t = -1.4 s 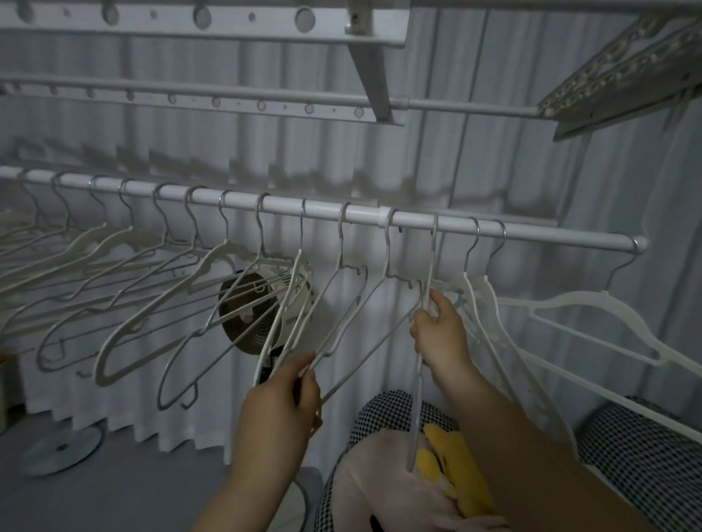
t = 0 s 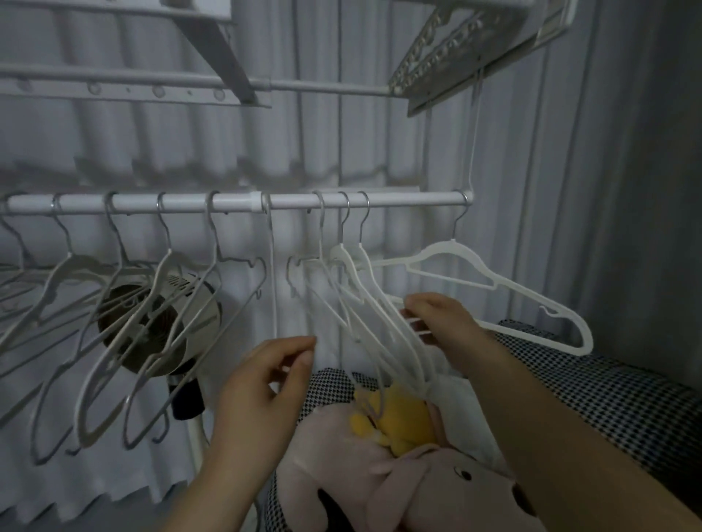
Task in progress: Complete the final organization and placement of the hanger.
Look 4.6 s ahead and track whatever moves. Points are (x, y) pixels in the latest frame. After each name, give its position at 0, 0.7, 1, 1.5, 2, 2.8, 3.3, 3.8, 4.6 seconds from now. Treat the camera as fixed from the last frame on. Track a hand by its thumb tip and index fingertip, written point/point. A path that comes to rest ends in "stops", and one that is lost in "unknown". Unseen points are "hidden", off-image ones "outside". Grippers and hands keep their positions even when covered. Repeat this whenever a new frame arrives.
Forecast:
white plastic hanger: (371, 318) (371, 318) (377, 302) (384, 304) (383, 302) (388, 304) (383, 306) stops
white plastic hanger: (395, 318) (413, 317) (441, 313) (467, 311) (479, 312) (518, 302) stops
white plastic hanger: (472, 291) (472, 291) (472, 291) (472, 291) (472, 291) (472, 291) (453, 308) (439, 310) (437, 310)
left hand: (308, 349)/(326, 347) (427, 339)/(387, 314) (407, 337)/(385, 327) (408, 341)/(391, 335) (404, 341)/(388, 336) (417, 327)/(386, 302) (404, 337)/(384, 311) (404, 342)/(384, 314) (392, 345)/(376, 314)
right hand: (401, 298)/(395, 307) (380, 300)/(373, 289) (409, 292)/(396, 275) (428, 289)/(413, 275) (433, 291)/(418, 276) (459, 277)/(449, 257) (483, 298)/(473, 275) (466, 299)/(450, 280) (460, 302)/(446, 279)

